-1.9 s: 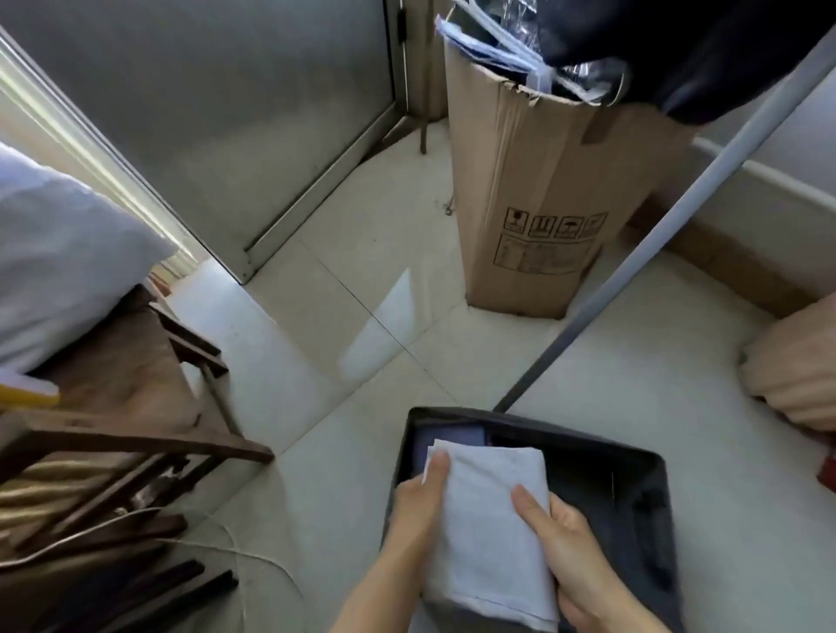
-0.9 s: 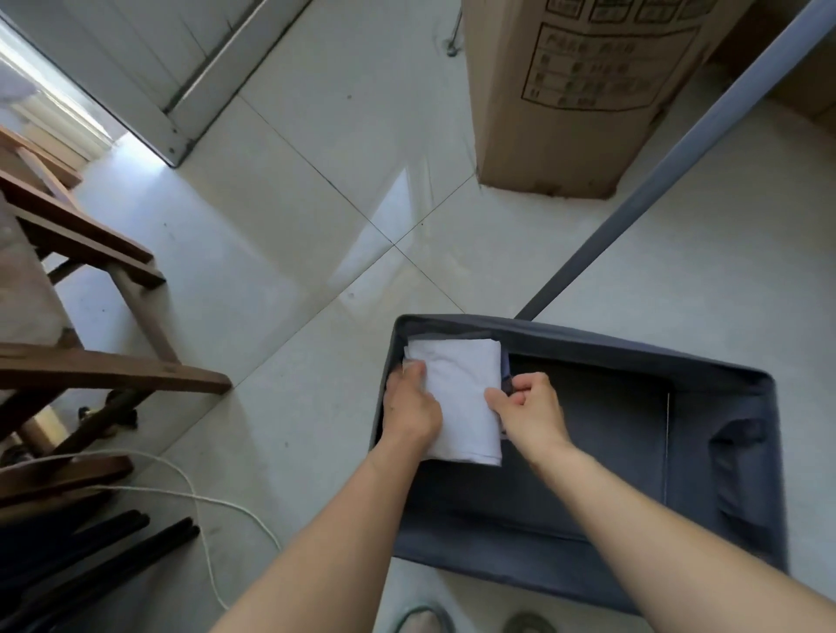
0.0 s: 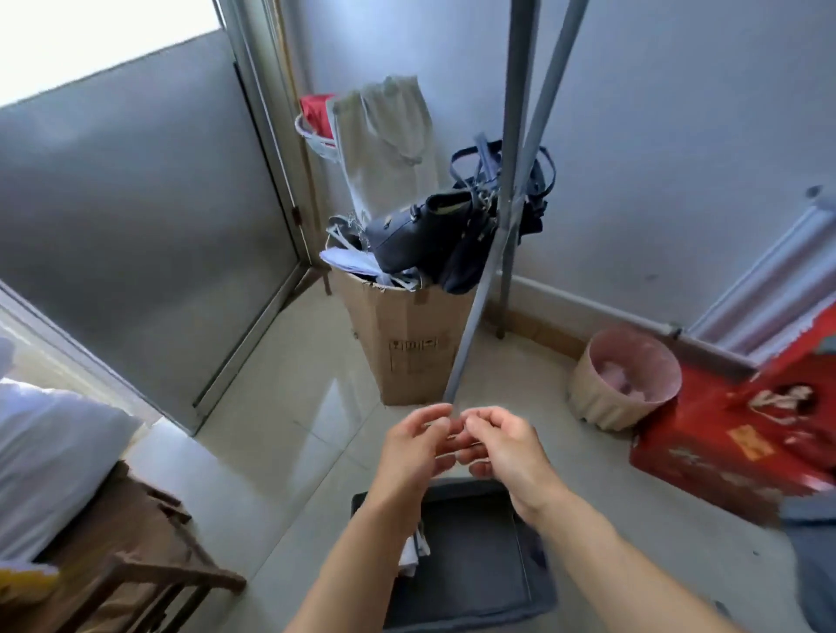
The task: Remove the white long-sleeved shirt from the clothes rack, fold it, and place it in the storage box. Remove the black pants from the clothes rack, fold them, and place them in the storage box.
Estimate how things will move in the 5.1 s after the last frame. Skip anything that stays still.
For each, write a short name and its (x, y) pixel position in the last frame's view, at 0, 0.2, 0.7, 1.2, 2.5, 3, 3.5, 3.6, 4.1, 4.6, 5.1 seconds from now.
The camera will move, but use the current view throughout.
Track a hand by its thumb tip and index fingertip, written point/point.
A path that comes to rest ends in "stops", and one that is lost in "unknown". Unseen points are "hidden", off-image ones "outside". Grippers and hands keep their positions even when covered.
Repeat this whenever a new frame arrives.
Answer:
black pants: (813, 555) (813, 555) (813, 555) outside outside outside outside outside outside outside outside
left hand: (445, 420)/(457, 409) (555, 392)/(577, 380) unknown
right hand: (469, 414)/(456, 418) (585, 392)/(566, 392) unknown

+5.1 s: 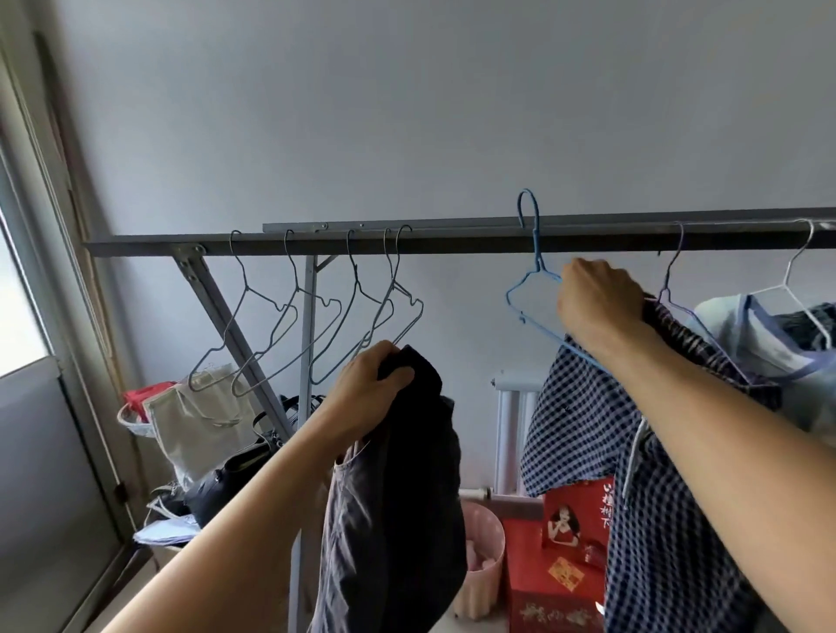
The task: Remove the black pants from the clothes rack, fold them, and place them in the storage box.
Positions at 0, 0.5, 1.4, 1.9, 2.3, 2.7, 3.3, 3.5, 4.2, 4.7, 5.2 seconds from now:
black pants: (395, 496) (446, 536) (374, 594) (405, 594) (395, 608) (372, 603) (348, 611) (320, 628) outside outside outside
blue hanger: (549, 300) (490, 352) (495, 412) stops
left hand: (411, 366)/(408, 365) (402, 378)/(403, 378) (277, 441)/(283, 441) (315, 438)/(300, 452) (380, 411)/(377, 423) (344, 427)/(330, 405) (304, 423)/(320, 433) (266, 418)/(281, 434) outside/(263, 622) (189, 551)/(217, 547) (197, 535)/(212, 510)
right hand: (582, 284)/(580, 285) (509, 356)/(498, 337) (434, 436)/(461, 447) (422, 428)/(437, 434) (387, 412)/(404, 396) (389, 422)/(397, 383) (384, 423)/(387, 397) (369, 559)/(351, 528) (365, 455)/(346, 468) (387, 483)/(365, 471) (375, 497)/(374, 461)

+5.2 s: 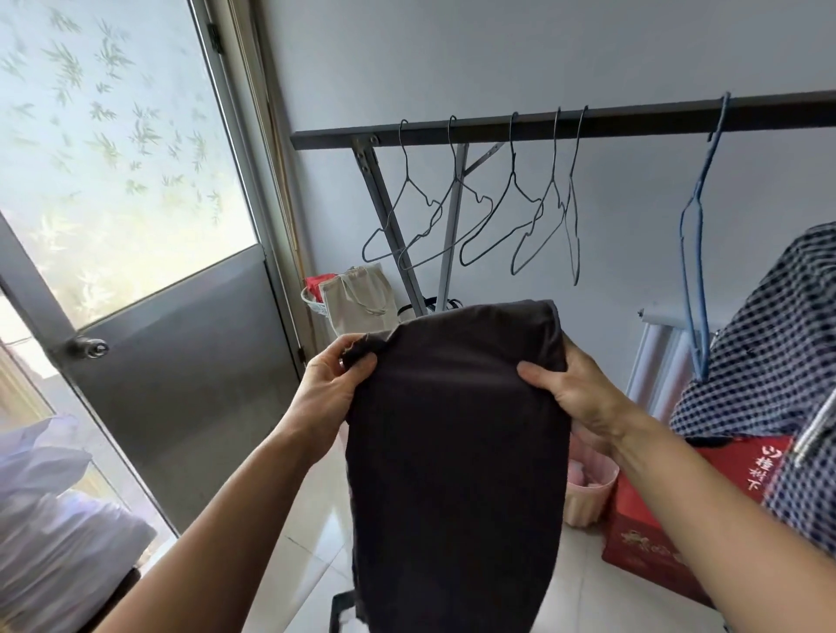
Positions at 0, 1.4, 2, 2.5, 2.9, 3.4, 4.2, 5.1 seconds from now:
black pants: (457, 463) (471, 479) (466, 470) (492, 443) (466, 459) (448, 478) (459, 442) (435, 453)
left hand: (377, 356)/(388, 341) (377, 381)/(388, 396) (359, 336)/(376, 345) (423, 431)/(427, 417) (389, 386)/(398, 384) (378, 358)/(388, 364) (393, 401)/(394, 368) (363, 411)/(380, 437)
right hand: (513, 364)/(514, 336) (537, 377)/(531, 383) (535, 314)/(525, 324) (554, 289)/(537, 295) (584, 291)/(524, 311) (507, 402)/(501, 383) (529, 391)/(518, 363) (494, 353)/(481, 368)

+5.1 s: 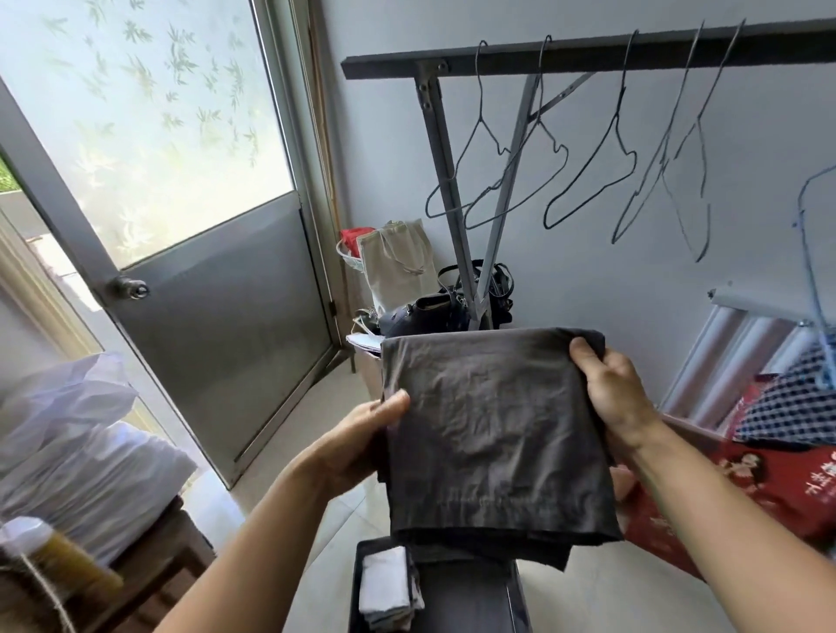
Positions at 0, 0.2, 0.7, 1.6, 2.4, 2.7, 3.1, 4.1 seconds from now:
black pants: (496, 441) (460, 421) (411, 426) (447, 566) (464, 615) (461, 612) (457, 600) (447, 540)
left hand: (421, 389)/(433, 416) (398, 395)/(403, 398) (366, 399)/(357, 393) (412, 524)/(424, 525) (455, 571)/(453, 569) (457, 584)/(456, 561) (458, 600)/(456, 570) (472, 465)/(479, 466)
right hand: (570, 334)/(554, 350) (550, 340)/(514, 364) (453, 416)/(456, 421) (472, 577)/(469, 577) outside outside outside (487, 482)/(476, 483)

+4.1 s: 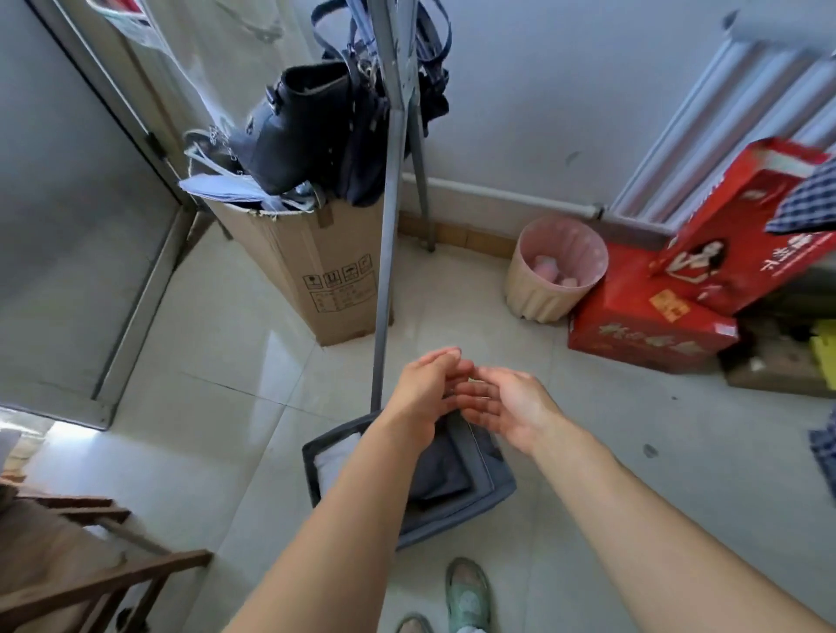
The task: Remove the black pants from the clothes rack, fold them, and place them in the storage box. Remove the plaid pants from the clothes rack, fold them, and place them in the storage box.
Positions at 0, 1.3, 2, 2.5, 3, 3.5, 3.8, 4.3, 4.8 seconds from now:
plaid pants with white drawstring: (807, 206) outside outside outside outside (799, 258) (739, 261) (647, 257) (697, 265)

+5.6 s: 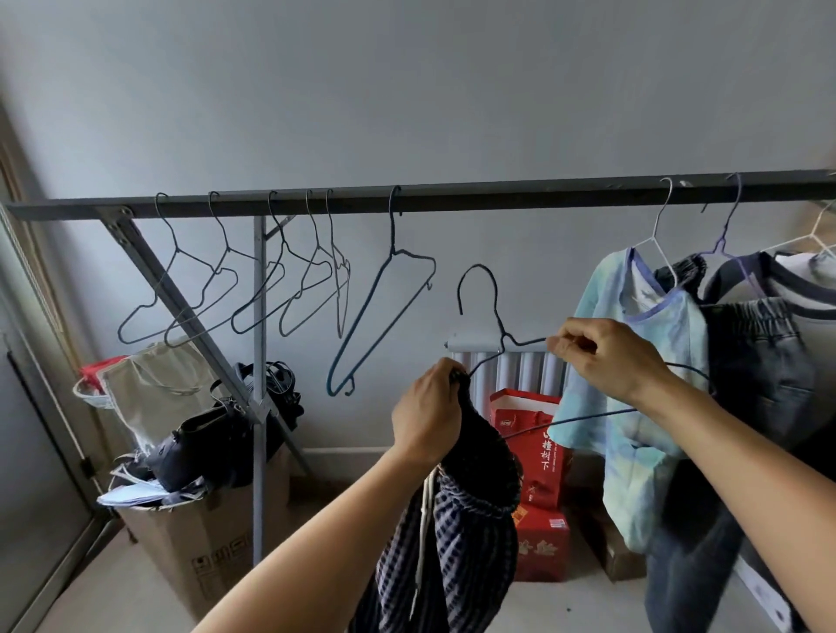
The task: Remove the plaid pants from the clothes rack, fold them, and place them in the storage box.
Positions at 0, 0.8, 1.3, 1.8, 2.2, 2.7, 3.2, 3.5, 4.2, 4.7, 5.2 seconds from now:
plaid pants with white drawstring: (447, 522) (414, 489) (394, 476) (414, 520) (394, 536) (360, 546) (394, 547) (389, 563) (307, 549) (248, 553) (248, 544)
purple wire hanger: (529, 381) (564, 266) (535, 288) (513, 303) stops
left hand: (449, 373)/(462, 369) (388, 368)/(411, 346) (392, 349)/(413, 334) (383, 356)/(403, 341) (356, 367)/(379, 352) (316, 426)/(320, 414) (315, 413)/(312, 446) (349, 416)/(328, 444) (286, 416)/(255, 390) (229, 375)/(241, 388) (149, 388)/(186, 396)
right hand: (550, 337)/(570, 360) (619, 222)/(608, 233) (566, 274)/(571, 267) (433, 426)/(431, 426) (454, 462)/(439, 476) (454, 402)/(478, 420) (420, 408)/(450, 415) (393, 411)/(418, 423) (328, 407)/(335, 365) (285, 394)/(283, 424) (290, 468)/(268, 476)

